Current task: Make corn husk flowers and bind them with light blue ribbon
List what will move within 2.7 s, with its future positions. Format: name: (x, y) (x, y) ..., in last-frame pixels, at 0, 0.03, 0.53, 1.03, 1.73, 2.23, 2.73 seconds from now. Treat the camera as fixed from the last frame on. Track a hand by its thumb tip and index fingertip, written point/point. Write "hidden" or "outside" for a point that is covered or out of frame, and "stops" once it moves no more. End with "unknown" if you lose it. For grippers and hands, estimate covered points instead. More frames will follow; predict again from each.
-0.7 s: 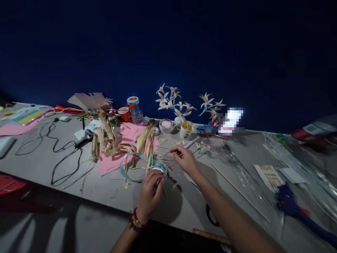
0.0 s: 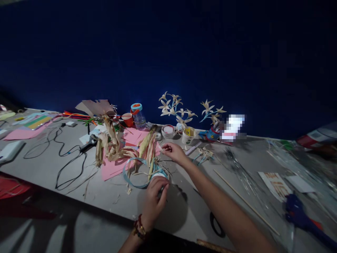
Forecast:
thin pale corn husk strip: (160, 148) (161, 148) (169, 170) (178, 188) (193, 202) (194, 204) (190, 186)
left hand: (166, 187)/(171, 186) (166, 186)/(171, 186) (169, 173)/(169, 172) (175, 178)/(171, 179) (186, 206)/(184, 207) (189, 204)/(188, 208) (192, 200)/(188, 205)
right hand: (162, 152)/(161, 150) (163, 152)/(162, 150) (174, 178)/(174, 173) (185, 196)/(182, 189) (204, 197)/(200, 199) (203, 194)/(200, 196) (196, 191)/(196, 189)

